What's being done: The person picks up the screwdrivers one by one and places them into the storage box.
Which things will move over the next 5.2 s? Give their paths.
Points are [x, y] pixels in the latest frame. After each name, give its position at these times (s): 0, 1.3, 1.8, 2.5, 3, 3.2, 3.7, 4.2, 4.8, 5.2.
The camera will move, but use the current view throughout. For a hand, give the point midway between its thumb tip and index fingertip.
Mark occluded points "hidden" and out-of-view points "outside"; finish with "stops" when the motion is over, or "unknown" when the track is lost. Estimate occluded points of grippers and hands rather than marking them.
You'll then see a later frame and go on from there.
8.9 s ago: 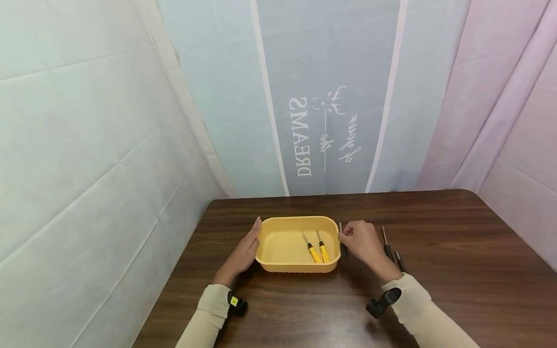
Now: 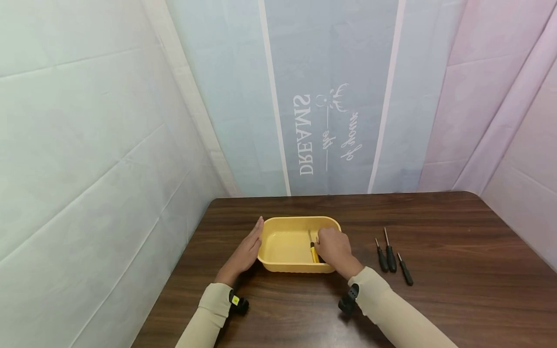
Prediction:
right hand: [324, 248] [325, 237] [333, 236] [346, 240] [352, 244] [356, 243] [367, 248] [375, 247] [389, 253] [396, 256]

